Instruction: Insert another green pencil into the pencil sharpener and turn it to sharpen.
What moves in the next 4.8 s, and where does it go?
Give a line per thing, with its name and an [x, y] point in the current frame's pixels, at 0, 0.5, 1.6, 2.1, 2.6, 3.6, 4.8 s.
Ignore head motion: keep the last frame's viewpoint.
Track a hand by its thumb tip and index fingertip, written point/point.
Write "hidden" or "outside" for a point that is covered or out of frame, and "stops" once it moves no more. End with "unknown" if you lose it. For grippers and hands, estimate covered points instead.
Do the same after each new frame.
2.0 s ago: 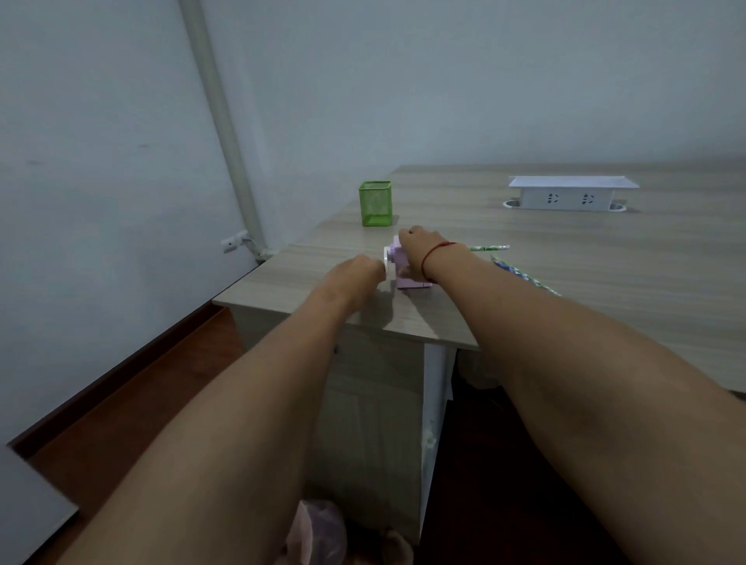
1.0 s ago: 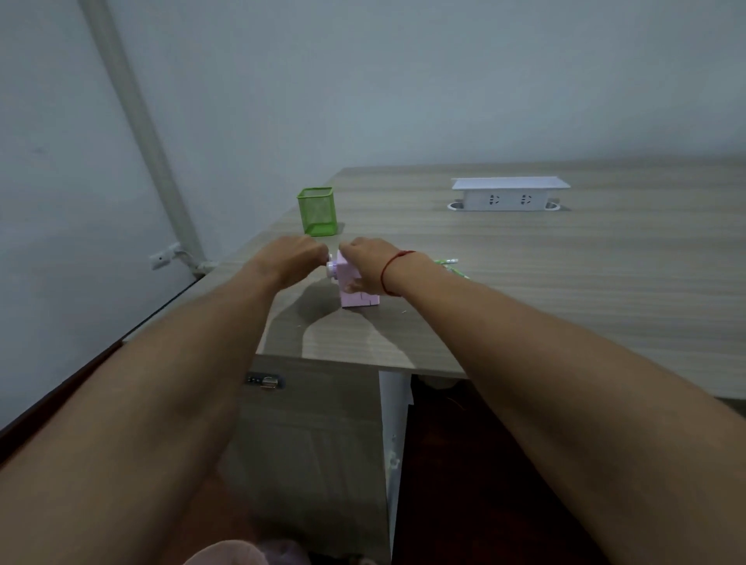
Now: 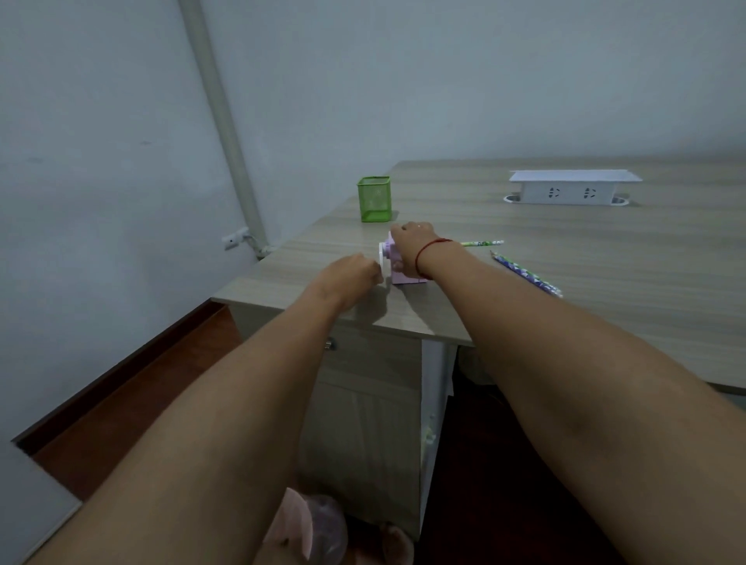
left hand: [376, 273]/[371, 281] [375, 254]/[373, 257] [375, 277]/[373, 275] [370, 248]/[369, 251] [368, 224]/[369, 223] [372, 278]/[373, 278] [369, 242]/[370, 244]

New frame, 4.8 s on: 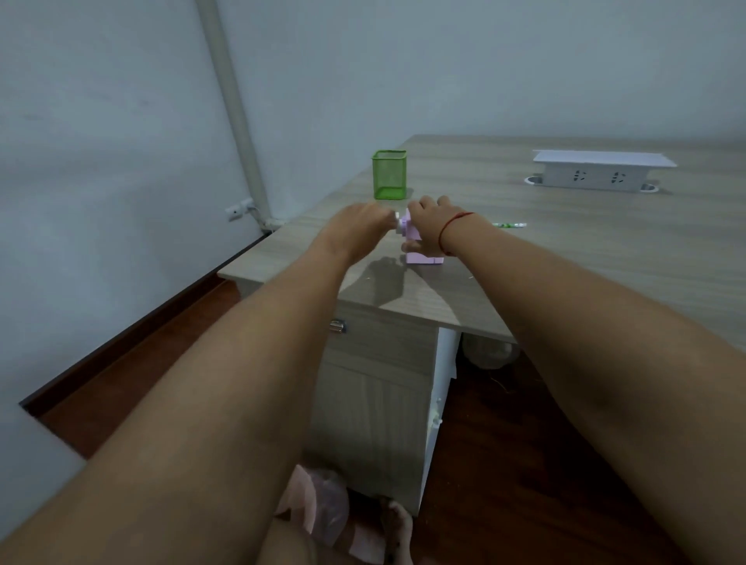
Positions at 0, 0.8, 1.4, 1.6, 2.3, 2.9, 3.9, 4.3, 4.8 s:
left hand: [387, 222]/[388, 223] [391, 237]/[384, 241] [391, 220]/[384, 226] [394, 241]/[385, 244] [386, 211]/[382, 215] [392, 225]/[384, 229] [384, 211]/[381, 216] [388, 206]/[382, 210] [395, 241]/[383, 246]

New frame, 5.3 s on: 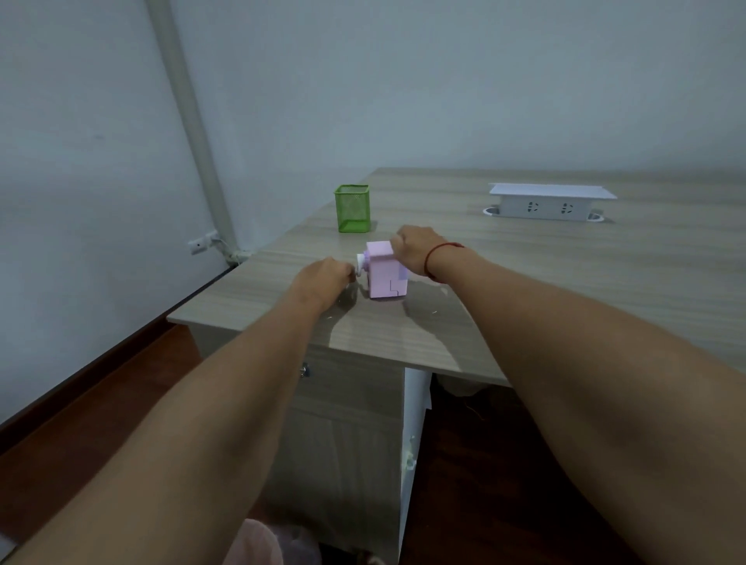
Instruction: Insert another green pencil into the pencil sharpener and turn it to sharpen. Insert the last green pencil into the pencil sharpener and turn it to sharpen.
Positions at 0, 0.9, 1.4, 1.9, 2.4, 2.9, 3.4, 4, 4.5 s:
pink hand-crank pencil sharpener: [385, 269] [393, 285] [389, 283] [395, 284] [394, 283] [395, 282] [395, 282] [398, 279] [405, 258]
green patterned pencil: [438, 260] [407, 267] [492, 263] [510, 274] hidden hidden hidden [518, 281] [518, 281]
green patterned pencil: [503, 285] [503, 285] [503, 285] [503, 285] [432, 274] [417, 270] [527, 285] [510, 257] [500, 247]
left hand: [350, 278]/[348, 278] [390, 253]/[389, 253] [385, 246]/[381, 248] [395, 252]/[391, 260] [385, 248]/[391, 254] [387, 249]/[391, 258] [387, 247]/[389, 261] [392, 245]/[388, 257] [402, 226]/[396, 237]
right hand: [397, 237]/[399, 246] [418, 262]/[415, 265] [514, 261]/[506, 264] [530, 280]/[527, 273] [448, 271]/[446, 279] [436, 264]/[429, 271] [452, 291]/[445, 283] [531, 278]/[527, 266] [518, 261]/[514, 241]

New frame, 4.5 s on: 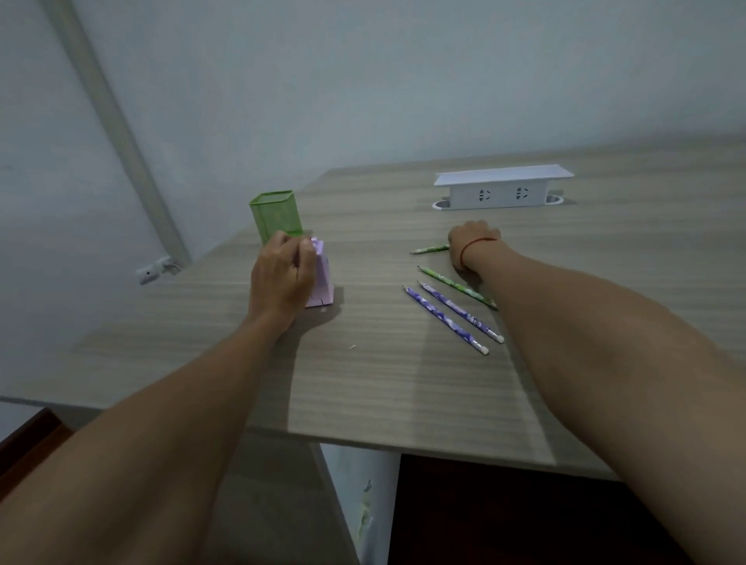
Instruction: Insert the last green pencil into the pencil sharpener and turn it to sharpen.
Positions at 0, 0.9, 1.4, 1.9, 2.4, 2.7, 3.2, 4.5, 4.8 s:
pink hand-crank pencil sharpener: [319, 276] [271, 324] [273, 325] [269, 326] [250, 324] [243, 329] [240, 329] [246, 325] [242, 323]
green patterned pencil: [441, 248] [337, 295] [301, 304] [288, 313] [349, 298] stops
left hand: [304, 239]/[309, 250] [242, 276]/[260, 296] [246, 274]/[262, 292] [247, 276]/[266, 293] [185, 269]/[214, 273] [211, 340]/[224, 345] [200, 315]/[207, 317] [209, 305]/[219, 304] [201, 290]/[212, 292]
right hand: [467, 261]/[461, 237] [361, 282]/[354, 283] [330, 291]/[323, 293] [330, 294]/[319, 314] [283, 327]/[245, 269] [237, 345]/[227, 279] [227, 331]/[230, 286] [225, 322]/[236, 277] [226, 326]/[237, 275]

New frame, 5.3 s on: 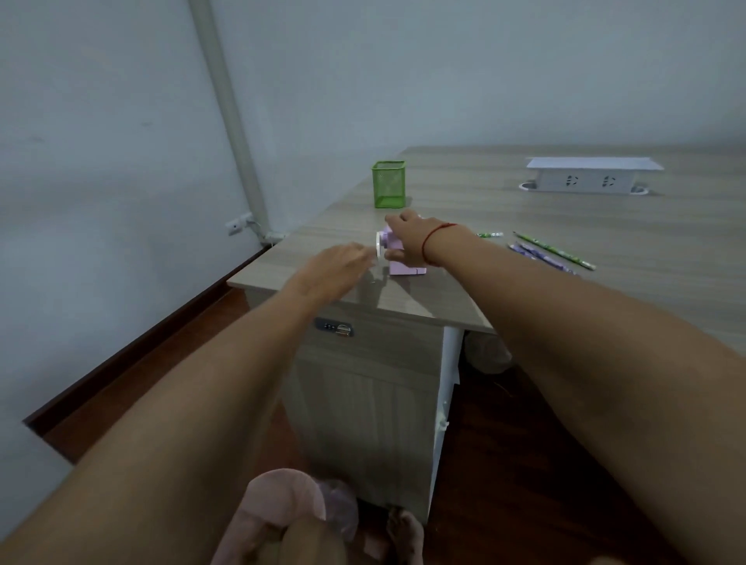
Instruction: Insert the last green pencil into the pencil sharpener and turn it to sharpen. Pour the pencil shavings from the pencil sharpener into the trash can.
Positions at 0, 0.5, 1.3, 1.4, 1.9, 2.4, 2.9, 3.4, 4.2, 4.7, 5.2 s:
pink hand-crank pencil sharpener: [400, 252] [403, 248] [407, 248] [417, 249] [422, 251] [421, 250] [421, 247] [411, 240] stops
pink shavings drawer: [417, 270] [417, 270] [417, 270] [417, 270] [417, 270] [417, 270] [450, 262] [426, 180] [227, 430] [247, 492] [246, 479]
green patterned pencil: [486, 234] [488, 235] [491, 237] [500, 235] [502, 245] [505, 253] [508, 260] [510, 267] stops
left hand: [367, 261]/[371, 256] [371, 258]/[368, 259] [408, 212]/[404, 234] [416, 214]/[413, 236] [419, 214]/[415, 236] [422, 215]/[424, 221] [424, 214]/[421, 230] [405, 176]/[407, 165] [211, 440]/[217, 438] [232, 476]/[234, 507] [230, 464]/[238, 487]
right hand: [385, 251]/[389, 221] [414, 214]/[413, 216] [499, 237]/[494, 244] [516, 236]/[512, 244] [508, 251]/[511, 234] [438, 276]/[442, 247] [459, 275]/[463, 250] [432, 198]/[440, 171] [233, 439]/[239, 417] [238, 471]/[254, 497] [243, 462]/[257, 485]

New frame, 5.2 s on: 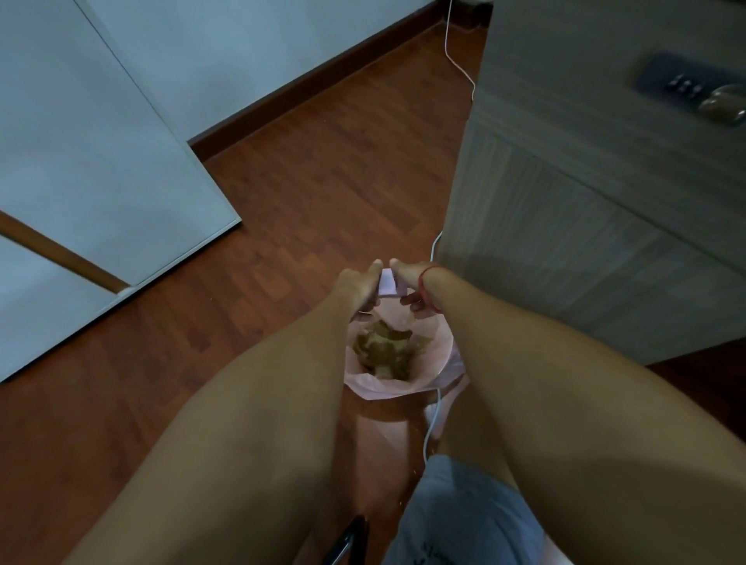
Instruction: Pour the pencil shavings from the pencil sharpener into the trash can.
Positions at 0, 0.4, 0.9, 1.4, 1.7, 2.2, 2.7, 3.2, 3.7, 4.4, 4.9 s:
pink shavings drawer: [387, 282] [382, 278] [386, 282] [385, 279] [385, 279] [382, 270] [454, 64] hidden hidden outside outside
left hand: [376, 261]/[378, 287] [374, 255]/[378, 284] [380, 258]/[384, 290] [379, 257]/[382, 288] [377, 257]/[381, 286] [369, 261]/[371, 283] [439, 108]/[443, 67] unknown
right hand: [391, 264]/[399, 294] [388, 269]/[394, 287] [396, 274]/[402, 285] [391, 268]/[397, 287] [394, 275]/[397, 287] [384, 259]/[385, 267] [440, 123]/[467, 61] unknown

